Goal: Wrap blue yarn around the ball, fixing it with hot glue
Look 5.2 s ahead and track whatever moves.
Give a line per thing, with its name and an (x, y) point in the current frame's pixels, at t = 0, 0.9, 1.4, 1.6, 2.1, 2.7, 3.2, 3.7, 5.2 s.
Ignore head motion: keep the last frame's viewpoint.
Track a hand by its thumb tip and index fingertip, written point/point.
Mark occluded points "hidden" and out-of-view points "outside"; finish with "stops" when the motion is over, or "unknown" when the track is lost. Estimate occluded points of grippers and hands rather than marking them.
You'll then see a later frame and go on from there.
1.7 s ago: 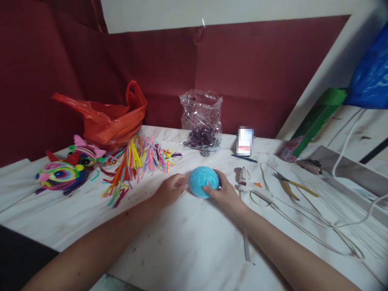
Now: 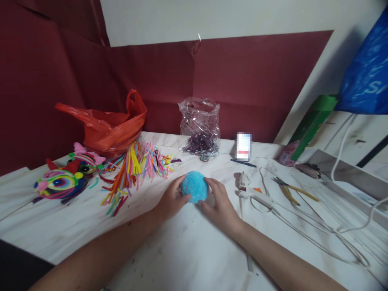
left hand: (190, 195)/(186, 176) (182, 181)/(184, 178) (187, 194)/(182, 172) (187, 194)/(182, 174) (190, 199)/(182, 174) (186, 186)/(183, 181) (181, 181)/(178, 179) (189, 199)/(188, 181) (194, 210)/(187, 177)
right hand: (203, 202)/(202, 180) (196, 202)/(201, 181) (200, 194)/(204, 181) (197, 199)/(204, 179) (206, 191)/(208, 176) (202, 193)/(199, 185) (204, 188)/(203, 194) (203, 193)/(201, 194) (204, 196)/(201, 182)

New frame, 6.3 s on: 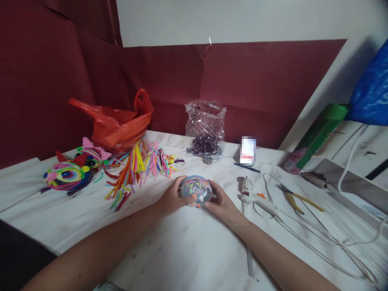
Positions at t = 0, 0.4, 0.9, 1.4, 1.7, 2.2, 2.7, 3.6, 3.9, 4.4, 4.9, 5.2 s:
white hot glue gun: (262, 203) (262, 203) (262, 203) (262, 203) (262, 203) (262, 203) (262, 203) (262, 203) (262, 203) (262, 203) (261, 199) (268, 196)
left hand: (196, 198)/(189, 179) (196, 201)/(190, 180) (198, 205)/(190, 180) (197, 206)/(189, 180) (198, 208)/(188, 179) (200, 212)/(193, 182) (200, 205)/(195, 181) (201, 211)/(192, 178) (198, 208)/(189, 176) (196, 203)/(185, 174) (195, 198)/(184, 173) (195, 196)/(184, 173)
right hand: (203, 202)/(206, 181) (202, 204)/(206, 183) (202, 205)/(206, 182) (201, 207)/(206, 183) (201, 206)/(206, 183) (202, 208)/(208, 181) (201, 204)/(209, 180) (199, 206)/(206, 179) (201, 204)/(208, 179) (221, 199)/(221, 198) (257, 200)/(256, 200) (264, 195)/(260, 193)

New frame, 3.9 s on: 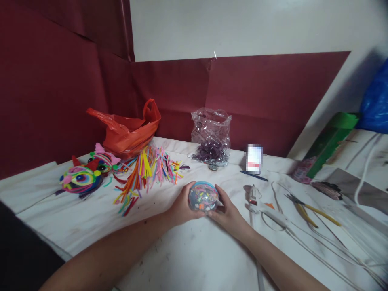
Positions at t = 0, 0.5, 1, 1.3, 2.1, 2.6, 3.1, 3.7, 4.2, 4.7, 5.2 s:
clear plastic ball half covered in blue yarn: (203, 198) (200, 195) (199, 193) (199, 191) (209, 192) (213, 194) stops
white hot glue gun: (270, 213) (270, 213) (270, 209) (278, 206) (281, 205) stops
bunch of multicolored pipe cleaners: (147, 171) (147, 171) (147, 171) (147, 171) (147, 171) (147, 171) (150, 166) stops
left hand: (204, 215)/(195, 183) (202, 210)/(191, 181) (201, 204)/(191, 180) (201, 203)/(190, 179) (212, 206)/(200, 180) (198, 211)/(203, 190) (163, 181)/(164, 179) (164, 176)/(159, 175) (154, 162)/(155, 162) (156, 172)/(155, 177) (167, 177)/(169, 180)
right hand: (207, 211)/(214, 186) (227, 207)/(227, 206) (265, 210)/(264, 210) (273, 204)/(269, 202) (227, 202)/(227, 182) (212, 204)/(213, 184) stops

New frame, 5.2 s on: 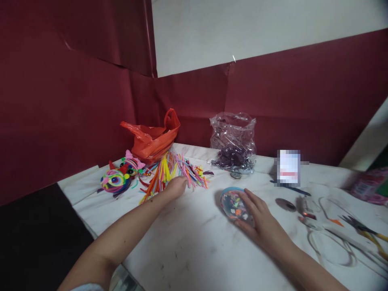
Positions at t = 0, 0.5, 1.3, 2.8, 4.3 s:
left hand: (187, 182)/(189, 184) (178, 181)/(175, 178) (175, 180)/(172, 178) (123, 163)/(127, 165) (158, 173)/(155, 171)

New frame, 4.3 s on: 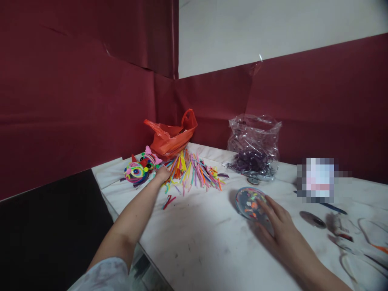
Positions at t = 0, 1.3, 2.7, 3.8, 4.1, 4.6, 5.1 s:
yellow pipe cleaner: hidden hidden hidden hidden (181, 167) (229, 177) (288, 193)

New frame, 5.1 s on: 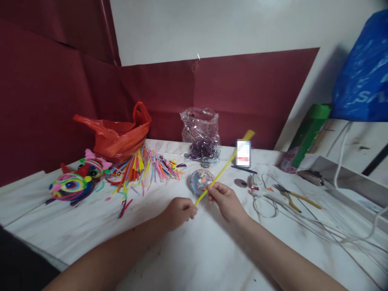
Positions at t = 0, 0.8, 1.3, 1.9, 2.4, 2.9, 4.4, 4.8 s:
yellow pipe cleaner: (222, 171) (204, 175) (186, 176) (164, 189) (172, 195) (187, 173) (208, 172) (215, 176)
left hand: (198, 210)/(194, 215) (197, 209)/(195, 213) (196, 203)/(192, 209) (196, 202)/(193, 206) (193, 197)/(195, 208) (193, 199)/(191, 204) (200, 207)/(195, 217) (200, 209)/(198, 217)
right hand: (207, 186)/(209, 195) (195, 201)/(199, 209) (197, 213)/(197, 217) (200, 205)/(199, 207) (204, 192)/(205, 196) (200, 197)/(201, 201) (195, 201)/(195, 213) (198, 197)/(201, 208)

